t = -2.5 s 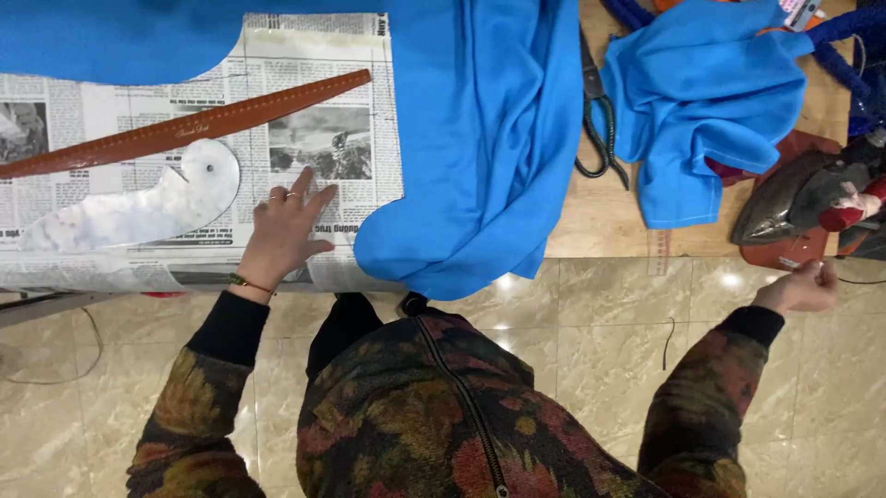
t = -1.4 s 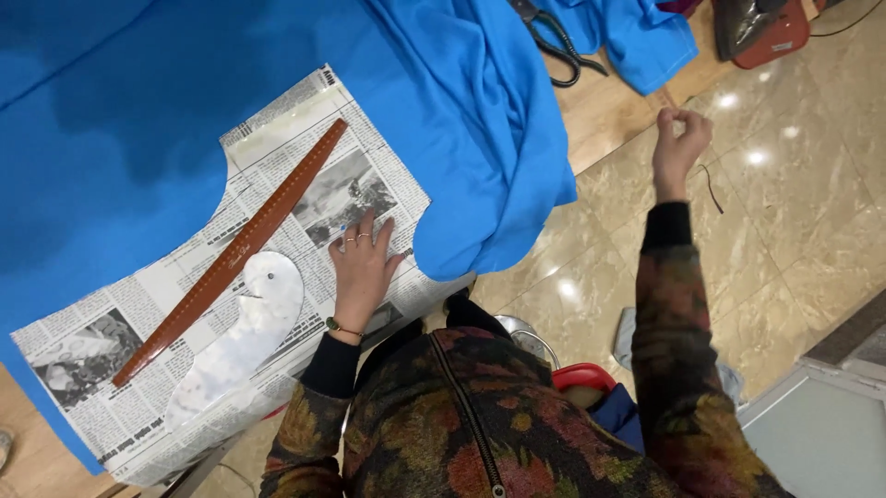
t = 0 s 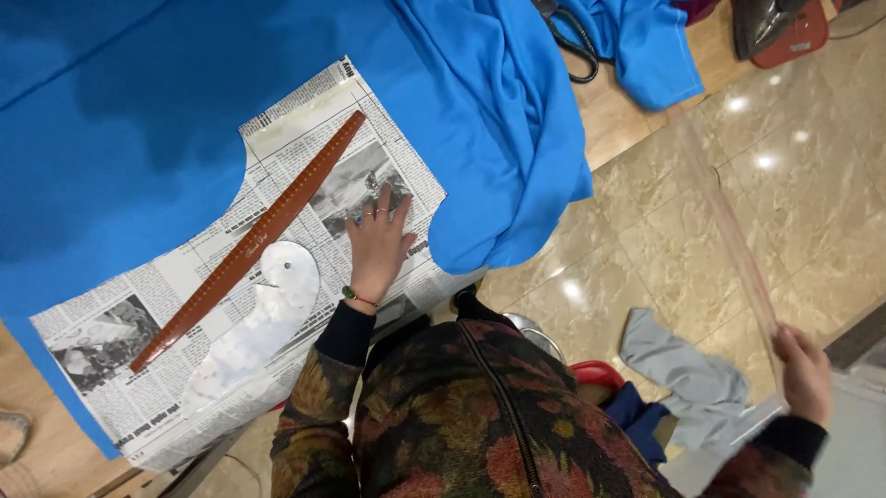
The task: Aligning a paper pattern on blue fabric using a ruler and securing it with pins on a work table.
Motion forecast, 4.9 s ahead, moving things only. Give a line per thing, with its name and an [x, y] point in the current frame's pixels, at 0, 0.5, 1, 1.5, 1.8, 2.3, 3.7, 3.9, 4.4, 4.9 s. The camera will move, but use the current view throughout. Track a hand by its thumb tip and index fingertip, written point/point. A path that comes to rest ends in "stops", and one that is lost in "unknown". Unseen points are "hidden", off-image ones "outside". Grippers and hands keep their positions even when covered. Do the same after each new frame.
clear straight ruler with red markings: [725, 228] [539, 187] [440, 201] [439, 195] [437, 194] [437, 195] [430, 191] stops
left hand: [414, 234]/[406, 196] [400, 210]/[397, 187] [384, 176]/[372, 155] [397, 153]/[366, 122] [411, 157]/[382, 120] [415, 158]/[374, 136] [400, 152]/[367, 116] [401, 153]/[367, 116] [405, 151]/[366, 113] [409, 152]/[366, 112]
right hand: [778, 330]/[774, 323] [579, 296]/[579, 298] [484, 272]/[487, 274] [485, 269]/[489, 272] [484, 272]/[489, 272] [483, 269]/[489, 271] [474, 268]/[481, 269] stops

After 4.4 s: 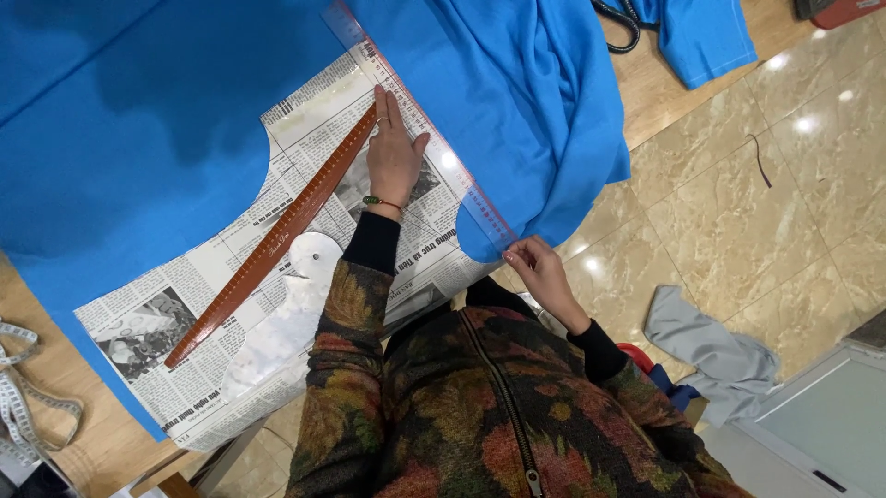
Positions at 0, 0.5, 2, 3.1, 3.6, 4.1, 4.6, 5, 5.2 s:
small white tailor's chalk: hidden hidden hidden hidden [419, 72] [373, 43] [390, 64] [405, 81] [415, 92]
left hand: [429, 132]/[388, 93] [433, 133]/[388, 92] [437, 139]/[389, 94] [436, 131]/[382, 72] [435, 138]/[377, 56] stops
right hand: [505, 253]/[508, 259] [504, 252]/[507, 257] [504, 253]/[507, 259] [526, 224]/[528, 228] [418, 69]/[417, 69] [370, 23]/[376, 36] [421, 113]/[437, 125] [402, 77]/[410, 80] [401, 75]/[406, 81]

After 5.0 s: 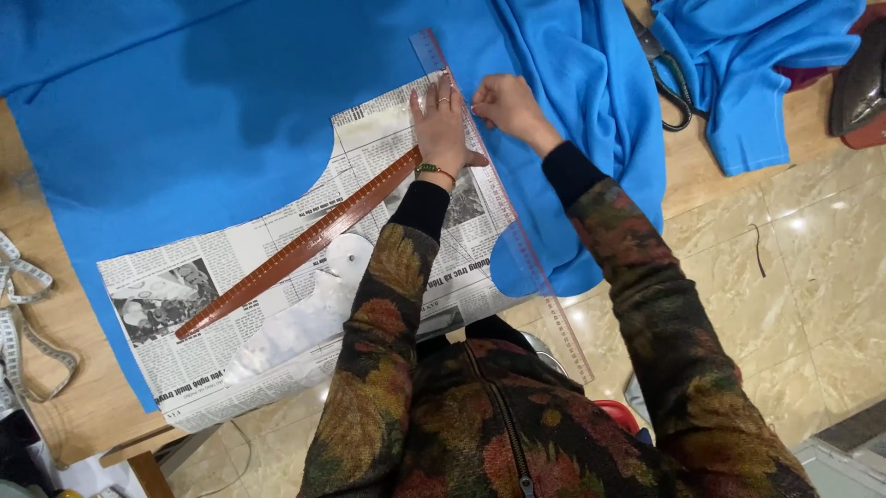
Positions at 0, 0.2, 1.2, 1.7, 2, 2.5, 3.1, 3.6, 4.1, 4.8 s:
small white tailor's chalk: [473, 109] [480, 121] [515, 181] hidden hidden hidden hidden [504, 112] [491, 104] hidden
left hand: [487, 164]/[453, 84] [487, 164]/[454, 83] [492, 181]/[472, 139] [502, 200]/[471, 135] [502, 206]/[472, 140] [504, 207]/[475, 143] [505, 206]/[475, 144] [509, 210]/[475, 134] [500, 192]/[471, 128] [496, 193]/[465, 113]
right hand: [471, 106]/[479, 110] [470, 103]/[474, 110] [518, 181]/[517, 177] [521, 201]/[522, 203] [519, 209]/[519, 212] [508, 175]/[509, 183] [493, 152]/[493, 152] [507, 104]/[507, 107] [490, 93]/[493, 102] [469, 90]/[471, 98]

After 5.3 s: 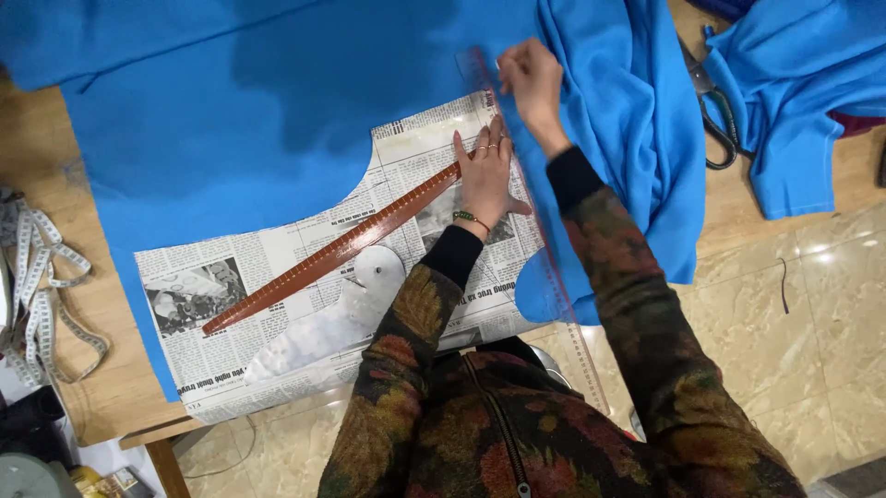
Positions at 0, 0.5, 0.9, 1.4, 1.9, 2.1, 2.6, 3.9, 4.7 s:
clear straight ruler with red markings: [532, 234] [532, 234] [532, 234] [532, 234] [532, 234] [532, 234] [545, 232] [635, 154] [638, 182]
small white tailor's chalk: hidden [539, 206] hidden hidden hidden hidden hidden [636, 238] hidden
left hand: [531, 215]/[504, 134] [526, 214]/[505, 144] [525, 213]/[504, 142] [532, 215]/[506, 133] [529, 215]/[507, 141] [527, 212]/[503, 141] [503, 189]/[501, 179] [512, 262]/[511, 252] [495, 318]/[504, 299]
right hand: [507, 58]/[507, 63] [543, 205]/[541, 203] [530, 179]/[529, 181] [504, 79]/[499, 86] [551, 217]/[556, 219] [570, 322]/[575, 318] [581, 326]/[587, 323] [644, 236]/[644, 240] [519, 297]/[516, 290]

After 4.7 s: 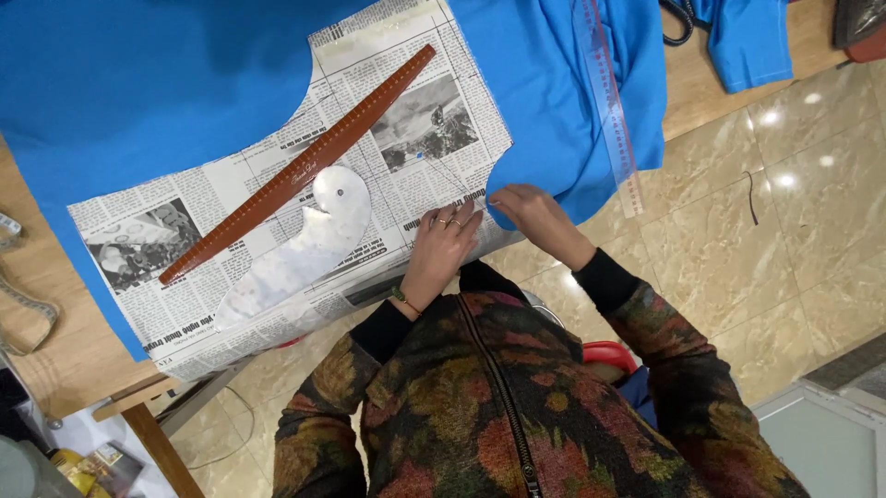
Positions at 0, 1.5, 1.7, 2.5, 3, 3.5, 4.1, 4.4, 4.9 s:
small white tailor's chalk: hidden hidden [513, 197] [509, 174] [503, 163] [506, 153] [514, 150] stops
left hand: [474, 237]/[479, 213] [475, 243]/[481, 218] [477, 242]/[482, 218] [479, 190]/[488, 173] [489, 171]/[505, 144] stops
right hand: [494, 207]/[490, 199] [505, 201]/[504, 203] [512, 198]/[505, 194] [513, 169]/[511, 164] [506, 158]/[506, 157] [507, 154]/[509, 152] [521, 148]/[526, 142] [518, 147]/[520, 143] [527, 146]/[533, 137]

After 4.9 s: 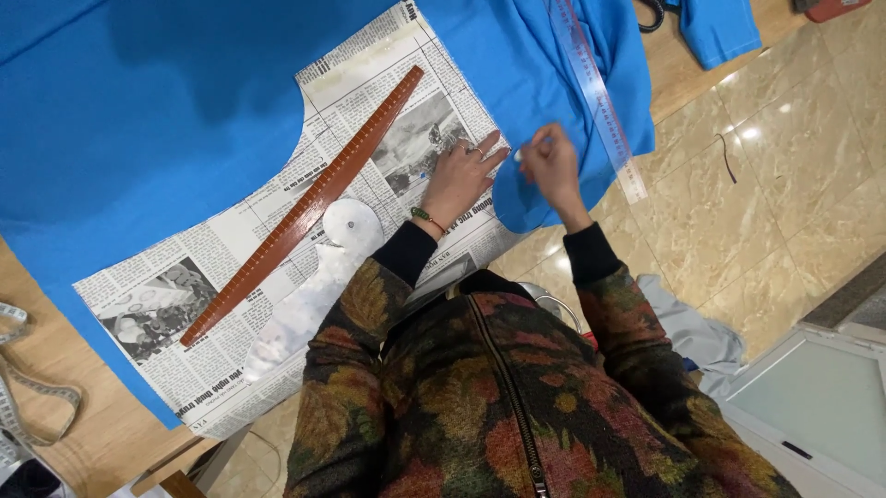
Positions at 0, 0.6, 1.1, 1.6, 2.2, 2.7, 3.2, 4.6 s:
small white tailor's chalk: [518, 155] [512, 171] [507, 184] [505, 180] [503, 182] [502, 188] [499, 194] [499, 201]
left hand: [491, 181]/[504, 152] [493, 177]/[508, 152] [492, 180]/[510, 151] [488, 191]/[507, 150] [489, 189]/[503, 152] [488, 190]/[489, 167] stops
right hand: [526, 151]/[532, 142] [507, 164]/[509, 161] [512, 177]/[514, 170] [507, 183]/[506, 174] [507, 183]/[508, 179] [506, 181]/[505, 186] [505, 183]/[499, 184] [501, 190]/[499, 191]

